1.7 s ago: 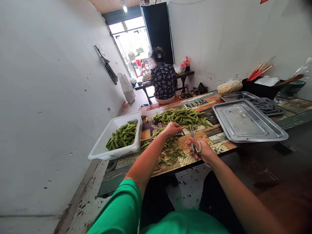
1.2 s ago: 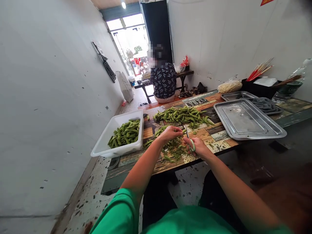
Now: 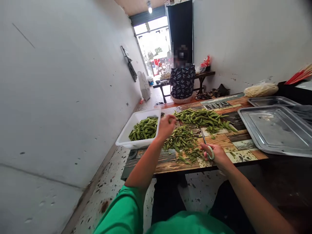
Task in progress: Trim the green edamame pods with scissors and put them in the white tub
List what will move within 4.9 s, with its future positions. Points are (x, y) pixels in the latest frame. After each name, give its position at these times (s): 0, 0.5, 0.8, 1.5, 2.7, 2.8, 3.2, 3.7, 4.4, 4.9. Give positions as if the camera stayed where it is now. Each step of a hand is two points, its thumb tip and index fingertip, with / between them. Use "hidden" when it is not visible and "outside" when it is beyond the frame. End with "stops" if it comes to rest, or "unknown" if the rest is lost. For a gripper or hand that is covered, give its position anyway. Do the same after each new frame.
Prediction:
scissors with pale green handles: (207, 148) (227, 143) (230, 143) (220, 146) (209, 149) (208, 149) (205, 149) (227, 146) (217, 154) (215, 150)
green edamame pod: hidden hidden hidden (201, 128) (197, 134) (197, 135) (192, 134) hidden hidden hidden
left hand: (174, 121)/(174, 119) (196, 121)/(200, 118) (222, 130)/(223, 125) (203, 130)/(203, 128) (199, 133)/(194, 133) (200, 134)/(196, 134) (200, 135)/(196, 136) (182, 124)/(185, 121) (205, 136)/(202, 139) (203, 140)/(199, 140)
right hand: (199, 144)/(201, 150) (221, 138)/(218, 143) (227, 138)/(222, 143) (212, 142)/(212, 148) (201, 145)/(202, 152) (200, 145)/(202, 152) (197, 146)/(200, 153) (222, 140)/(219, 146) (210, 149)/(209, 156) (207, 145)/(209, 153)

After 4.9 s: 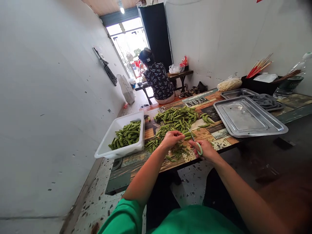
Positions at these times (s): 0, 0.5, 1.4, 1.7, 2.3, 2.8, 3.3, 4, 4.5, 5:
scissors with pale green handles: (196, 143) (194, 146) (207, 139) (204, 147) (196, 142) (196, 142) (201, 140) (221, 136) (221, 146) (203, 148)
green edamame pod: hidden hidden hidden hidden hidden hidden hidden (202, 136) (206, 129) (192, 134)
left hand: (185, 136)/(182, 137) (187, 131)/(182, 133) (176, 129)/(176, 128) (189, 135)/(187, 133) (190, 135)/(188, 137) (188, 137)/(187, 139) (187, 134)/(187, 135) (203, 138)/(200, 135) (206, 133)/(205, 133) (198, 136)/(193, 138)
right hand: (188, 140)/(191, 147) (185, 144)/(187, 150) (202, 134)/(200, 141) (197, 143)/(199, 150) (188, 142)/(191, 147) (188, 142)/(192, 148) (196, 136)/(195, 143) (224, 130)/(212, 140) (216, 141)/(211, 149) (195, 146)/(197, 151)

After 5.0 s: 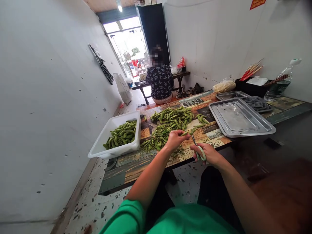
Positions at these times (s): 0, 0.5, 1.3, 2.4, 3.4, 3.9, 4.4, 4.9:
scissors with pale green handles: (197, 147) (193, 145) (190, 144) (194, 141) (191, 142) (191, 142) (198, 140) (199, 140)
green edamame pod: (186, 133) (184, 133) (178, 132) hidden hidden hidden hidden hidden
green edamame pod: hidden hidden hidden (177, 121) (182, 131) (180, 131) hidden hidden
left hand: (192, 135)/(188, 137) (189, 135)/(186, 138) (185, 133)/(183, 133) (179, 121)/(175, 122) (185, 132)/(182, 134) (182, 129)/(176, 131) (182, 122)/(181, 123) (186, 127)/(184, 125)
right hand: (190, 145)/(192, 150) (185, 145)/(188, 148) (182, 144)/(186, 149) (186, 141)/(189, 145) (183, 139)/(188, 145) (183, 140)/(185, 146) (192, 136)/(192, 142) (192, 138)/(194, 143)

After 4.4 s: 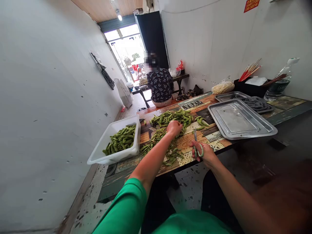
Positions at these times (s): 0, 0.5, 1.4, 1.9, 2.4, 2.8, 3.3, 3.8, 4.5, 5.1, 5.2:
scissors with pale green handles: (197, 144) (198, 144) (189, 145) (191, 145) (190, 144) (196, 143) (198, 144) (195, 143) (189, 144) stops
green edamame pod: hidden (182, 127) (180, 133) (181, 134) (180, 134) (174, 129) hidden hidden hidden hidden hidden
green edamame pod: hidden hidden hidden hidden hidden hidden (182, 130) (185, 132) (177, 131) (180, 134) (163, 128)
left hand: (181, 126)/(180, 127) (185, 130)/(184, 129) (180, 135)/(180, 137) (182, 135)/(180, 136) (185, 132)/(182, 134) (177, 128)/(177, 127) (183, 135)/(183, 133) (186, 134)/(186, 134) (181, 130)/(176, 132) (183, 132)/(177, 136) (166, 125)/(164, 128)
right hand: (191, 140)/(191, 146) (190, 142)/(193, 147) (180, 144)/(187, 149) (182, 143)/(189, 149) (183, 141)/(187, 148) (188, 141)/(190, 146) (191, 142)/(193, 147) (187, 142)/(190, 147) (182, 142)/(185, 147) stops

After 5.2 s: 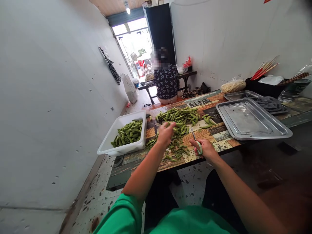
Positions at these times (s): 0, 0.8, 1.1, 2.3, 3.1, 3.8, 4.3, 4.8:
green edamame pod: hidden (180, 122) (187, 130) (189, 132) hidden hidden hidden hidden
left hand: (173, 121)/(171, 124) (182, 125)/(182, 125) (188, 132)/(188, 132) (191, 131)/(184, 131) (174, 124)/(174, 124) (186, 128)/(186, 126) (191, 133)/(190, 134) (187, 124)/(182, 126)

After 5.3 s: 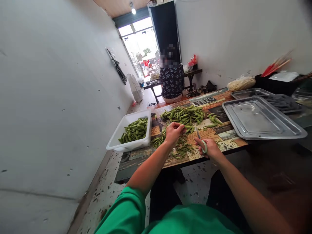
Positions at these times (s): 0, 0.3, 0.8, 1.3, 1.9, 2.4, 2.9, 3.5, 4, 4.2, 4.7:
green edamame pod: (181, 126) (139, 115) hidden hidden hidden hidden hidden hidden hidden hidden hidden
green edamame pod: hidden hidden hidden hidden (193, 126) (191, 131) (189, 132) (191, 132) hidden hidden hidden
green edamame pod: hidden hidden hidden hidden hidden hidden hidden hidden hidden (189, 126) (194, 133)
left hand: (184, 124)/(181, 126) (143, 116)/(143, 114) (141, 133)/(142, 130) (143, 132)/(143, 122) (194, 128)/(193, 129) (192, 131)/(190, 132) (191, 133)/(190, 134) (192, 129)/(187, 132) (189, 125)/(188, 126) (190, 129)/(189, 128) (193, 135)/(192, 136)
right hand: (194, 138)/(197, 145) (194, 139)/(196, 144) (193, 140)/(196, 144) (196, 138)/(197, 143) (199, 135)/(199, 141) (191, 144)/(195, 148) (191, 145)/(198, 150) (190, 140)/(193, 146) (200, 135)/(199, 142) (200, 135)/(199, 142) (195, 141)/(200, 146)

